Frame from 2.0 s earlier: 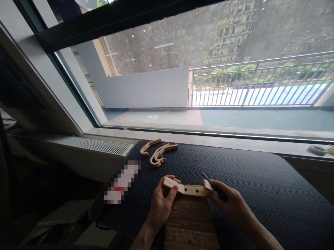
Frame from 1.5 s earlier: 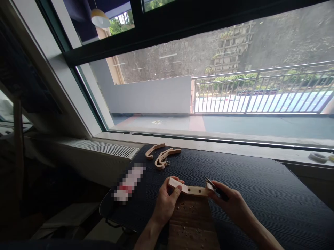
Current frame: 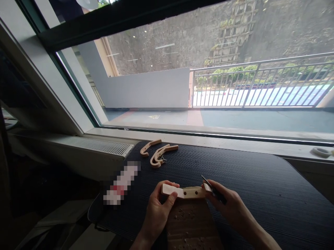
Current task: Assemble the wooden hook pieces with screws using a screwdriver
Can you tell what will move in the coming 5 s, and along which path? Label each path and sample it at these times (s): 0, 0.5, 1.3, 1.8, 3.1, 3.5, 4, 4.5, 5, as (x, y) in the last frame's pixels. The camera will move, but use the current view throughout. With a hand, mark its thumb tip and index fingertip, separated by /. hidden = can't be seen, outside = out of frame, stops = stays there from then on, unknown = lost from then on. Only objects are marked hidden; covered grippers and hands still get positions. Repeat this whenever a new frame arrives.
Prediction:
curved wooden hook with two holes: (187, 193) (186, 194) (186, 197) (185, 195) (198, 195) (200, 196) stops
left hand: (176, 193)/(174, 187) (175, 195)/(172, 188) (164, 213)/(164, 186) (164, 159)/(166, 160) (196, 190)/(200, 194) (198, 194)/(199, 200) (199, 193)/(201, 198) (195, 192)/(197, 194) (196, 192)/(198, 195)
right hand: (207, 195)/(203, 183) (205, 195)/(201, 183) (205, 196)/(202, 184) (205, 196)/(201, 183) (206, 195)/(202, 185) (206, 195)/(202, 184) (206, 196)/(202, 184) (206, 196)/(202, 183) (211, 196)/(209, 179)

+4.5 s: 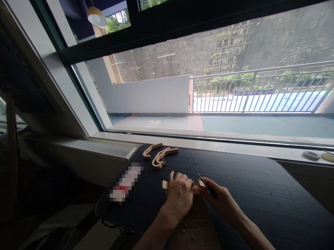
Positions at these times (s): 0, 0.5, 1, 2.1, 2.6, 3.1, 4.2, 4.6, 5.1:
small black-handled screwdriver: (208, 186) (211, 185) (207, 180) (199, 176) (197, 176) (194, 174) (192, 174) (191, 177) (191, 177)
right hand: (202, 190)/(199, 181) (206, 190)/(205, 176) (210, 182)/(207, 189) (204, 177)/(201, 182) (201, 178)/(199, 183) (196, 174)/(191, 176) (193, 174)/(190, 176) stops

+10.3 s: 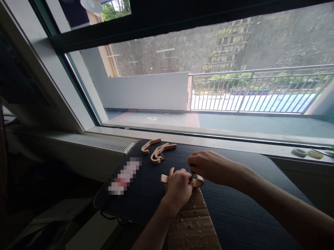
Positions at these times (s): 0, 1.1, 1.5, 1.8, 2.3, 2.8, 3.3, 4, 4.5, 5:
right hand: (195, 168)/(196, 172) (197, 169)/(196, 174) (198, 169)/(196, 173) (199, 170)/(198, 175) (196, 171)/(195, 175) (197, 172)/(197, 178) (198, 175)/(197, 177) (194, 173)/(190, 169) (194, 172)/(196, 173) (196, 170)/(199, 173)

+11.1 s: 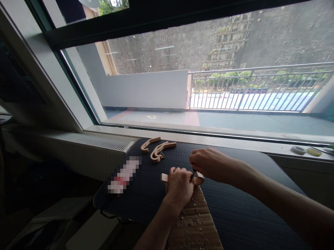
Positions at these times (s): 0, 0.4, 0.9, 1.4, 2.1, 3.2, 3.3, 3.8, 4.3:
curved wooden hook with two holes: (197, 181) (197, 181) (197, 181) (197, 181) (194, 181) (185, 177) (185, 173) (190, 166) (192, 165)
small black-handled screwdriver: (194, 171) (193, 172) (194, 170) (194, 170) (192, 169) (195, 165) (195, 162) (193, 154) (192, 152)
corrugated cardboard block: (193, 217) (193, 217) (193, 217) (193, 217) (193, 217) (195, 214) (195, 206) (187, 190) (187, 190)
small metal screw: hidden hidden hidden hidden (194, 179) (194, 179) (193, 173) (191, 166) hidden
left hand: (192, 177)/(192, 182) (193, 178)/(192, 182) (193, 178)/(192, 182) (193, 177)/(192, 182) (197, 196)/(189, 186) outside/(206, 198) outside/(205, 192) (184, 159)/(188, 159) (188, 163)/(189, 166)
right hand: (197, 166)/(199, 171) (197, 167)/(198, 172) (199, 166)/(198, 170) (197, 166)/(199, 172) (194, 166)/(190, 166) (195, 160)/(194, 161) (194, 157)/(193, 158) (192, 151)/(190, 151) (192, 148)/(190, 149)

